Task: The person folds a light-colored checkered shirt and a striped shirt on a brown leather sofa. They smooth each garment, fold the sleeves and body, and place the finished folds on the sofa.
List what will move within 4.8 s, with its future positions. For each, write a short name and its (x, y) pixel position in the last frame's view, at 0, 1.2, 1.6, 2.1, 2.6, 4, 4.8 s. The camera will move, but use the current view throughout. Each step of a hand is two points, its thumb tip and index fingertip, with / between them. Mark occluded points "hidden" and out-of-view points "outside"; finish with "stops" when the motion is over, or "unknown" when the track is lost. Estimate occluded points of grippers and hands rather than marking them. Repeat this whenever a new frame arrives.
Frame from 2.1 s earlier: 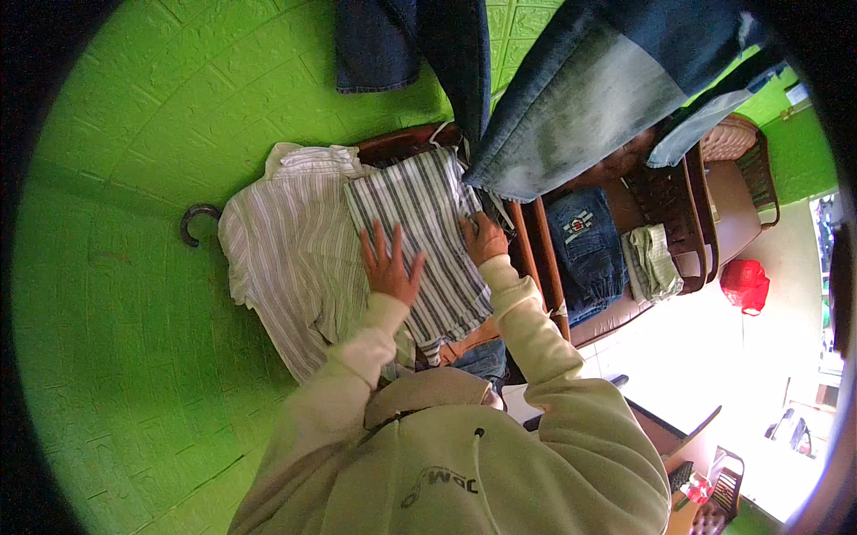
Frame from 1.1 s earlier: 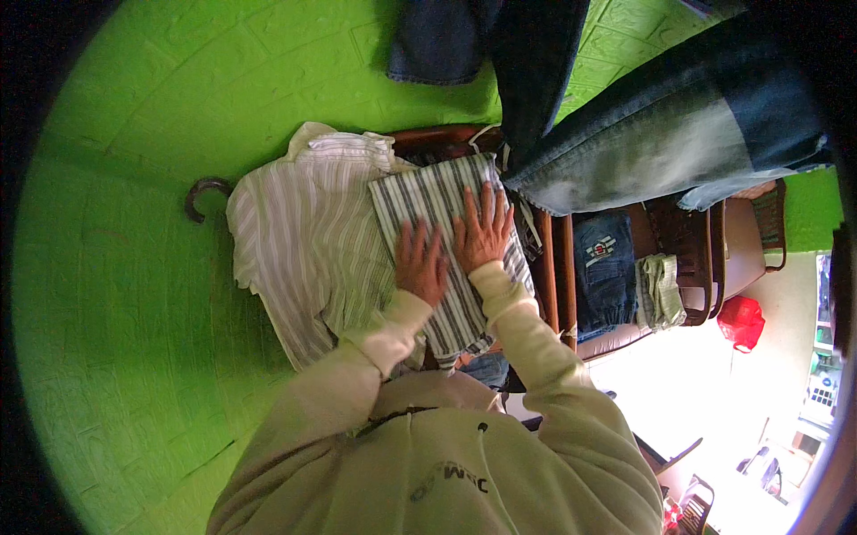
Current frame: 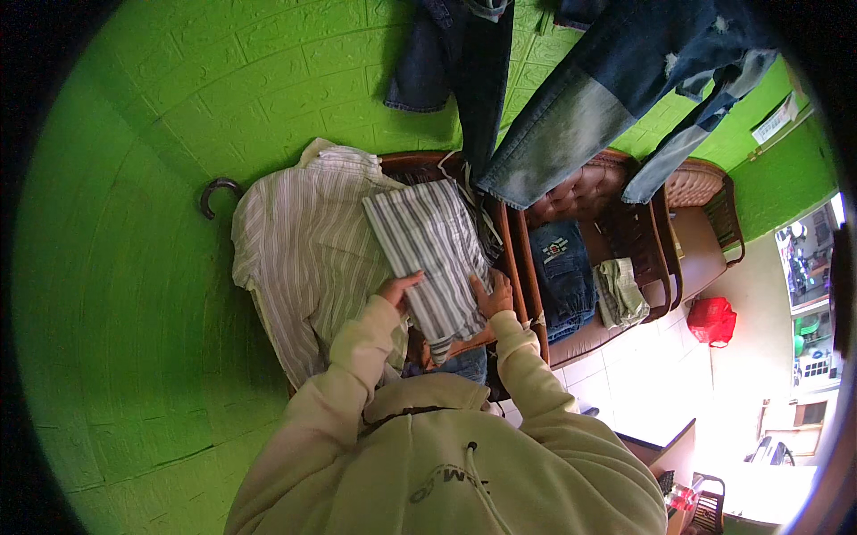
white shirt with dark grey stripes: (431, 265) (409, 318) (407, 319) (398, 320) (348, 258) (394, 388) (621, 341)
left hand: (418, 274)/(414, 273) (389, 358)/(395, 357) (365, 346)/(369, 342) (347, 321)/(358, 318) (290, 271)/(297, 254) (386, 398)/(391, 365) (615, 312)/(609, 303)
right hand: (471, 278)/(493, 268) (453, 307)/(457, 302) (426, 309)/(440, 300) (424, 315)/(430, 317) (411, 263)/(393, 249) (412, 412)/(416, 381) (641, 360)/(630, 355)

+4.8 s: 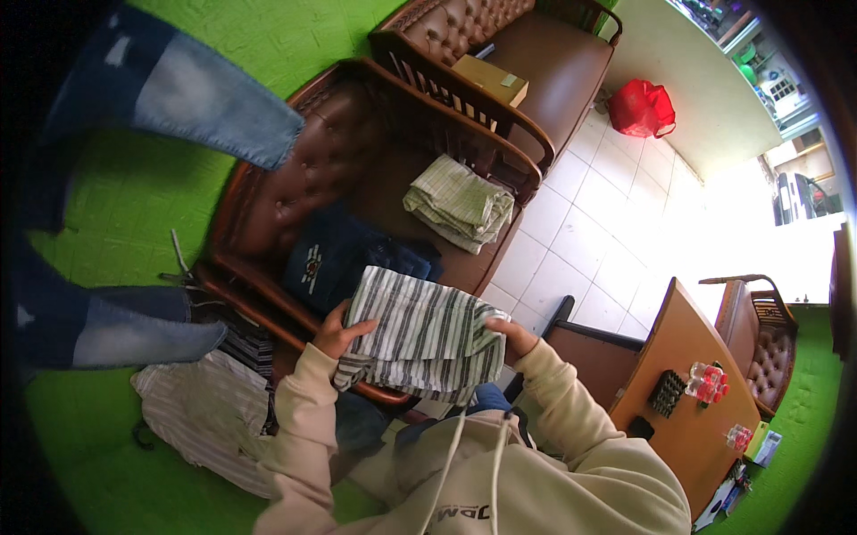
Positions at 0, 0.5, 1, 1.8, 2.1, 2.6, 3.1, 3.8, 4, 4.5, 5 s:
white shirt with dark grey stripes: (422, 334) (476, 150) (461, 191) (459, 202) stops
left hand: (372, 322)/(373, 302) (414, 158)/(419, 133) (442, 203)/(448, 179) (455, 213)/(451, 186) (442, 260)/(430, 242) (323, 445)/(323, 436) (290, 504)/(288, 499) (223, 440)/(216, 445) (227, 443)/(222, 447) (224, 443)/(223, 445) (215, 462)/(220, 454)
right hand: (488, 319)/(470, 319) (508, 198)/(497, 173) (486, 244)/(471, 219) unknown

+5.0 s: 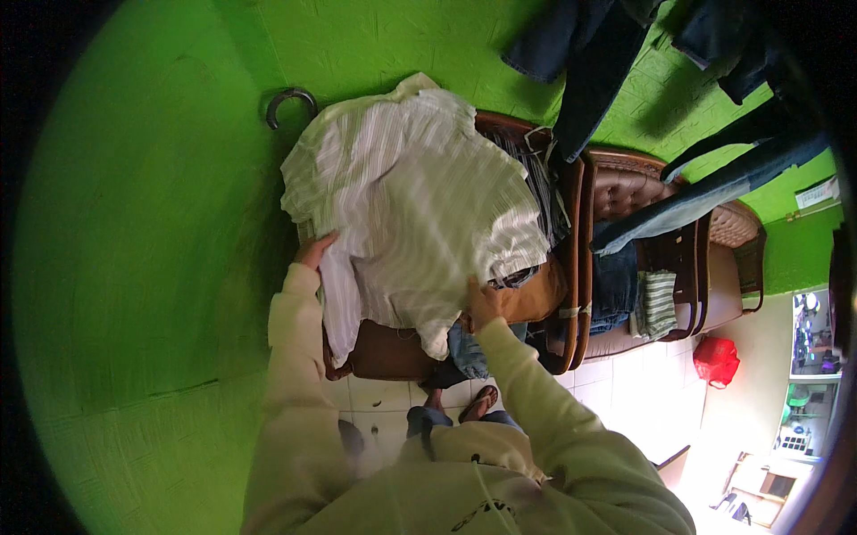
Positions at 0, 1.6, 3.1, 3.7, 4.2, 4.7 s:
light beige striped shirt: (412, 214) (514, 427) (460, 218) (456, 223) (460, 211) (562, 211)
left hand: (326, 234)/(330, 234) (354, 493)/(354, 482) (365, 218)/(353, 212) (357, 186)/(348, 191) (326, 171)/(330, 168) (204, 230)/(211, 214)
right hand: (473, 276)/(470, 282) (609, 361)/(604, 347) (557, 233)/(560, 232) (534, 176)/(545, 176) (573, 171)/(569, 170) (699, 222)/(691, 212)

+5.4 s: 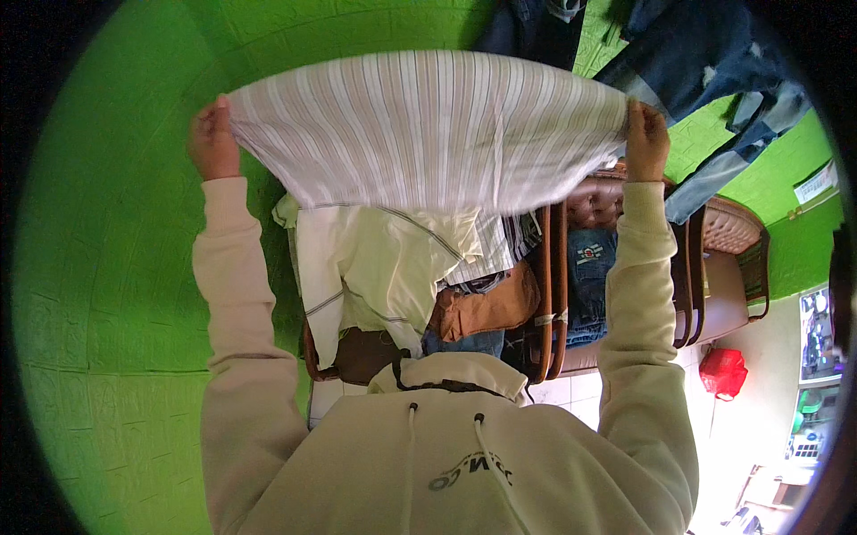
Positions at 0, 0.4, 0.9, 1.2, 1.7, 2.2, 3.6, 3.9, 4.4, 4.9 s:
light beige striped shirt: (428, 131) (426, 175) (431, 255) (430, 250) (419, 261) (440, 221) (437, 234) (438, 225) (436, 206) (428, 203)
left hand: (228, 103)/(226, 109) (263, 220)/(272, 215) (313, 308)/(315, 306) (301, 305)/(302, 302) (163, 272)/(166, 263) (324, 158)/(309, 155) (359, 283)/(352, 279) (349, 260)/(350, 261) (326, 221)/(314, 225) (334, 234)/(323, 233)
right hand: (632, 107)/(628, 109) (597, 205)/(590, 200) (564, 288)/(558, 292) (573, 273)/(569, 272) (688, 231)/(682, 219) (547, 171)/(570, 161) (528, 265)/(534, 275) (547, 254)/(549, 247) (470, 231)/(465, 233) (390, 237)/(388, 220)

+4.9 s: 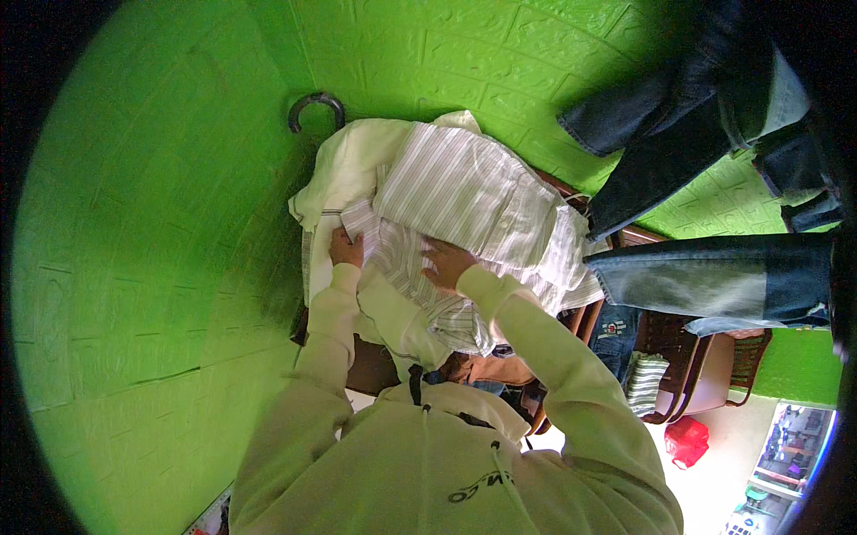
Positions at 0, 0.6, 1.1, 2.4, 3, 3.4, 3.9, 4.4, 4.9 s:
light beige striped shirt: (471, 234) (488, 231) (490, 233) (485, 252) (481, 243) (476, 241) (473, 241) (473, 243) (475, 268)
left hand: (359, 236)/(347, 231) (427, 234)/(424, 221) (443, 230)/(425, 200) (531, 170)/(515, 166) (546, 171)/(530, 164) (559, 235)/(548, 226) (410, 185)/(401, 159) (410, 164)/(407, 157) (345, 293)/(350, 277)
right hand: (423, 268)/(424, 244) (421, 192)/(435, 159) (431, 249)/(432, 223) (561, 287)/(569, 279) (520, 261)/(528, 241) (500, 258)/(513, 241) (564, 259)/(571, 254) (543, 212)/(553, 194) (533, 350)/(540, 339)

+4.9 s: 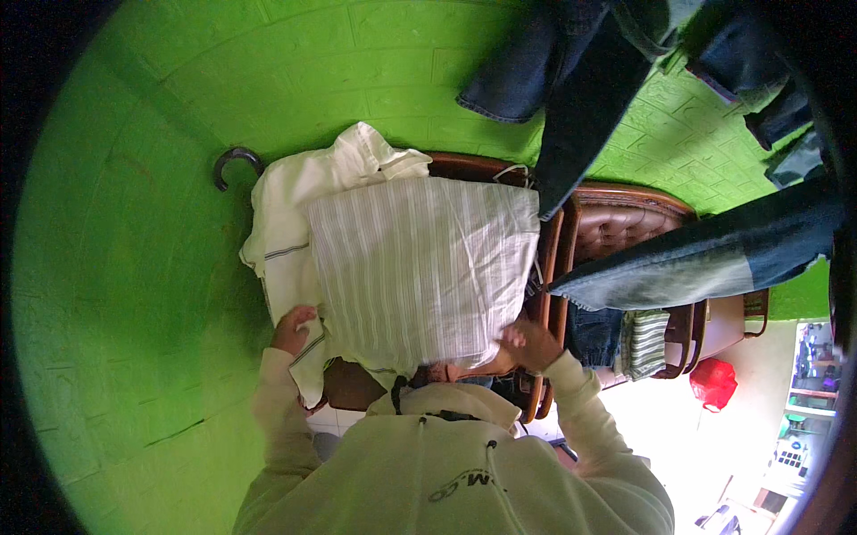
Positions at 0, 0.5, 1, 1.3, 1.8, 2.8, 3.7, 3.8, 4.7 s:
light beige striped shirt: (422, 272) (422, 271) (423, 265) (423, 266) (424, 267) (421, 269) (424, 308) (424, 305) (489, 284)
left hand: (309, 324)/(311, 308) (334, 241)/(318, 237) (313, 212)/(313, 218) (316, 211)/(318, 204) (333, 230)/(332, 225) (334, 306)/(334, 301) (313, 336)/(318, 327) (313, 336)/(318, 327) (525, 337)/(524, 312)
right hand: (501, 340)/(507, 328) (521, 223)/(531, 214) (529, 223)/(538, 218) unknown

